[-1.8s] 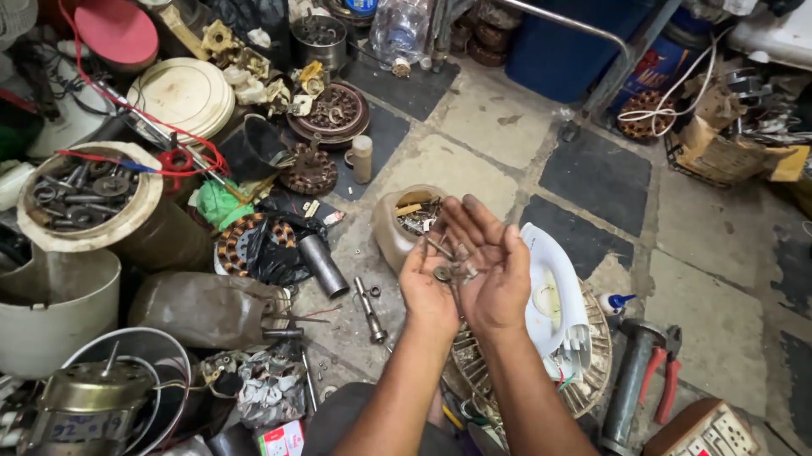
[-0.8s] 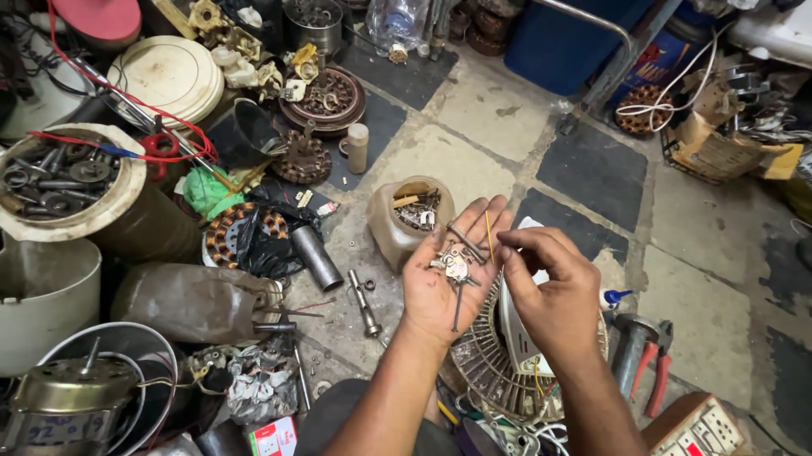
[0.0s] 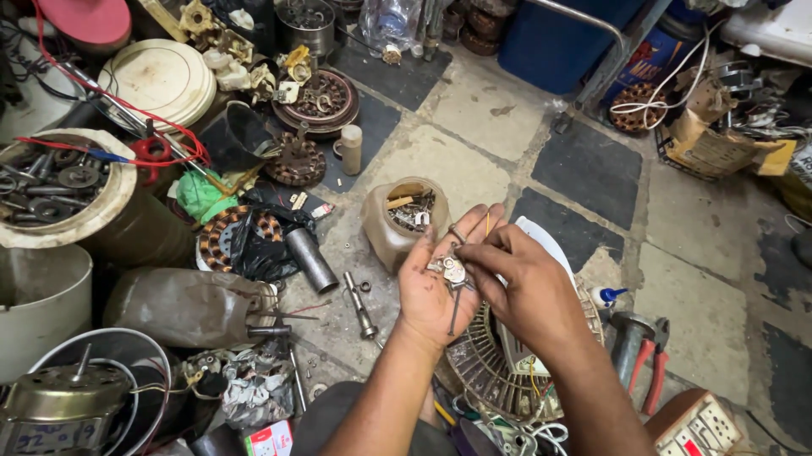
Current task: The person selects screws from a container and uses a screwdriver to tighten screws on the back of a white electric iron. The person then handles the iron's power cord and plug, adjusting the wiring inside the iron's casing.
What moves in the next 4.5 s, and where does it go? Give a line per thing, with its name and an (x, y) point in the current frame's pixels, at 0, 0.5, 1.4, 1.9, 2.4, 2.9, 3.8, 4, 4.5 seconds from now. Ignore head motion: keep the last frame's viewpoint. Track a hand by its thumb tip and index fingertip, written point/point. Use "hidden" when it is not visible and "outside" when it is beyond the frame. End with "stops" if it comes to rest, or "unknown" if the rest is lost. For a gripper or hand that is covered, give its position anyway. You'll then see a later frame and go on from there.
handful of screws and small metal parts: (454, 269) (355, 260) (384, 270) (391, 271) (396, 269) (398, 273) (417, 275) (416, 274) (420, 270)
left hand: (428, 228)/(484, 208) (327, 221)/(377, 187) (358, 234)/(404, 198) (366, 236)/(410, 204) (370, 236)/(413, 205) (371, 241)/(414, 208) (390, 243)/(435, 207) (393, 243)/(441, 205) (404, 236)/(457, 211)
right hand: (469, 273)/(462, 251) (393, 363)/(395, 349) (407, 292)/(408, 273) (405, 293)/(408, 276) (415, 281)/(412, 271) (431, 262)/(427, 273) (453, 269)/(449, 260) (435, 294)/(431, 271) (429, 275)/(432, 256)

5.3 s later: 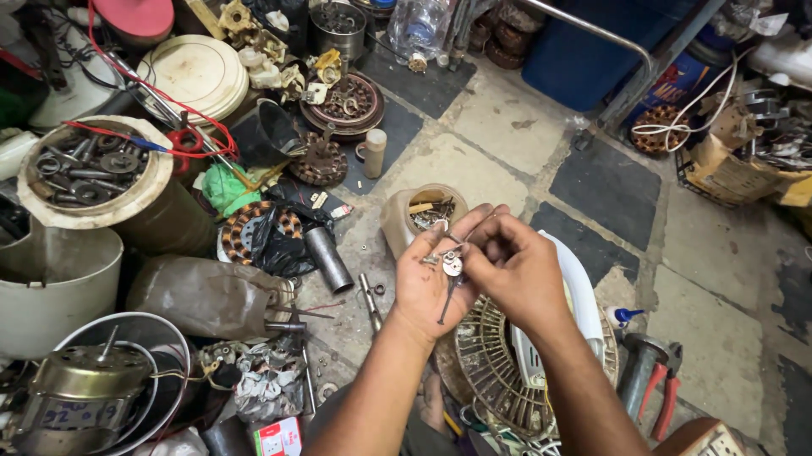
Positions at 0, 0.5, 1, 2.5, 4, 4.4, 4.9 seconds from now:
small screw: hidden (459, 273) (498, 241) hidden hidden hidden hidden
white electric iron: (574, 298) (574, 298) (574, 298) outside (726, 441) (730, 446) (715, 436)
left hand: (437, 223)/(491, 209) (451, 235)/(503, 222) (437, 239)/(482, 221) outside outside stops
right hand: (464, 252)/(472, 245) (465, 263)/(466, 262) (507, 245)/(501, 246) outside outside outside outside

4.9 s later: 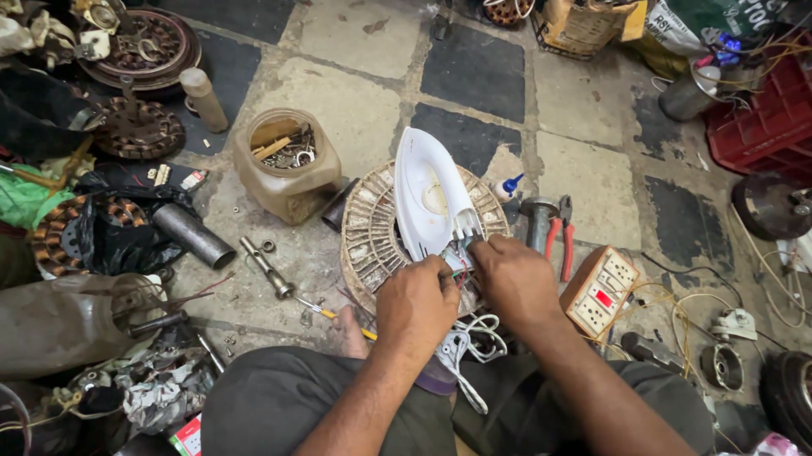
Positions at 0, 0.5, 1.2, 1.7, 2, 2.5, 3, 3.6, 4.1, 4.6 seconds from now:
white electric iron: (433, 199) (429, 202) (440, 205) (450, 204) (446, 205) (429, 213) (421, 215) (416, 221) (422, 214) (466, 220)
white power cord: (467, 346) (466, 350) (478, 354) (487, 355) (484, 356) (472, 366) (466, 371) (460, 376) (467, 367) (486, 373)
left hand: (451, 280)/(444, 275) (448, 283)/(441, 276) (474, 287)/(465, 254) (492, 283)/(484, 247) (491, 286)/(478, 248) (484, 306)/(460, 252) (482, 309)/(461, 249) (469, 312)/(449, 254) (468, 303)/(450, 250) (479, 294)/(479, 259)
right hand: (479, 263)/(478, 255) (470, 265)/(471, 253) (481, 274)/(482, 252) (495, 280)/(491, 250) (495, 278)/(490, 251) (479, 276)/(480, 260) (479, 277)/(481, 268) (478, 292)/(471, 267) (478, 286)/(470, 262) (504, 290)/(496, 260)

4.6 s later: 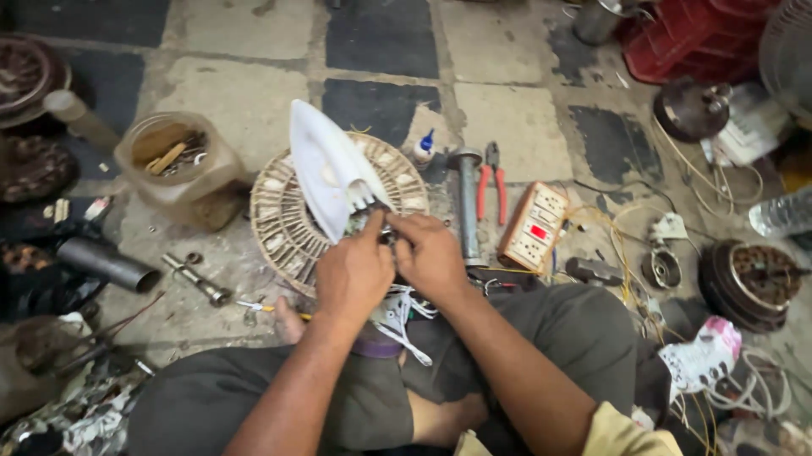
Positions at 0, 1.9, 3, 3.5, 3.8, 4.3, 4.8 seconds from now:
white electric iron: (335, 175) (353, 166) (315, 163) stops
screwdriver with translucent yellow handle: hidden hidden (405, 207) (400, 212) (399, 222) (381, 209) (385, 203)
white power cord: (403, 317) (428, 300) (389, 303) (390, 303) (389, 303) (388, 305) (382, 307)
left hand: (382, 245)/(378, 212) (400, 239)/(390, 212) (358, 234)/(363, 209) (359, 235)/(364, 210) (358, 237)/(363, 211) stops
right hand: (398, 235)/(384, 208) outside (412, 214)/(418, 194) (412, 219)/(409, 203) (409, 233)/(404, 215) (385, 220)/(384, 195) (370, 207)/(396, 198)

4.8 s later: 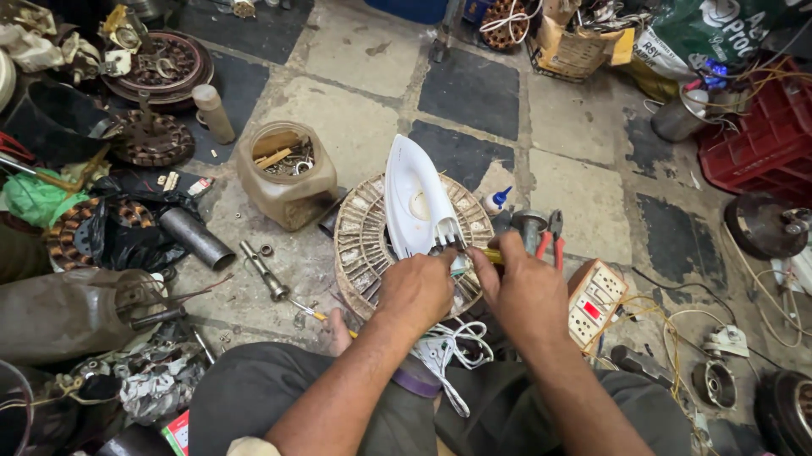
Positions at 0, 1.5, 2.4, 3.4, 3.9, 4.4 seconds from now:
white power cord: (454, 351) (457, 366) (453, 369) (462, 359) stops
left hand: (442, 276)/(453, 255) (447, 273)/(455, 263) (463, 287)/(453, 277) (440, 275)/(428, 274) (451, 272)/(445, 272) (446, 272)/(438, 277)
right hand: (473, 255)/(498, 252) (483, 258)/(494, 238) (477, 253)/(485, 206) stops

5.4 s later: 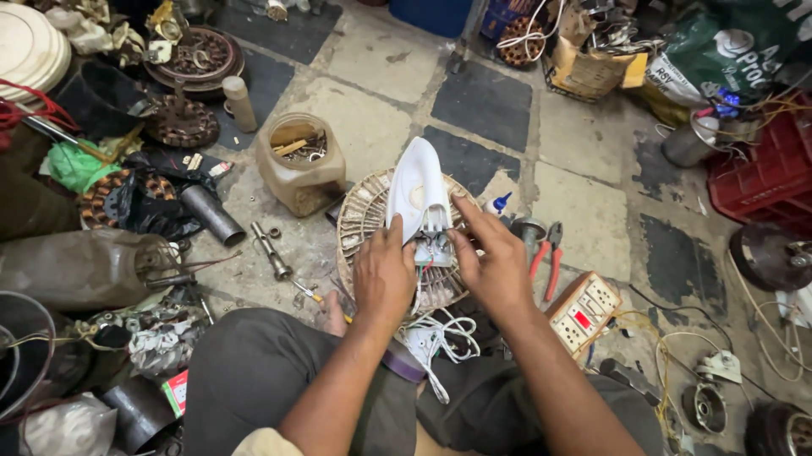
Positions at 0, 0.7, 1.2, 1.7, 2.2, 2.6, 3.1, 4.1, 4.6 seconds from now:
white electric iron: (420, 200) (407, 205) (401, 198) (403, 195) (404, 195) (406, 194) (408, 191) (407, 193) (400, 191)
screwdriver with translucent yellow handle: (462, 228) (439, 228) (434, 223) (433, 219) (435, 219) (436, 219) (437, 217) (437, 218) (423, 221)
white power cord: (440, 342) (424, 345) (417, 340) (417, 333) (419, 333) (422, 333) (423, 331) (425, 333) (415, 329)
left hand: (412, 246)/(396, 217) (411, 269)/(404, 266) (411, 257)/(409, 253) (410, 254)/(406, 254) (411, 254)/(405, 254) (415, 255)/(407, 258) (414, 253)/(411, 253) (412, 248)/(414, 251) (413, 248)/(405, 254)
right hand: (452, 233)/(457, 197) (430, 235)/(433, 194) (424, 231)/(427, 191) (424, 229)/(425, 188) (426, 229)/(427, 189) (428, 228)/(430, 189) (427, 226)/(429, 188) (427, 229)/(430, 189) (419, 233)/(415, 195)

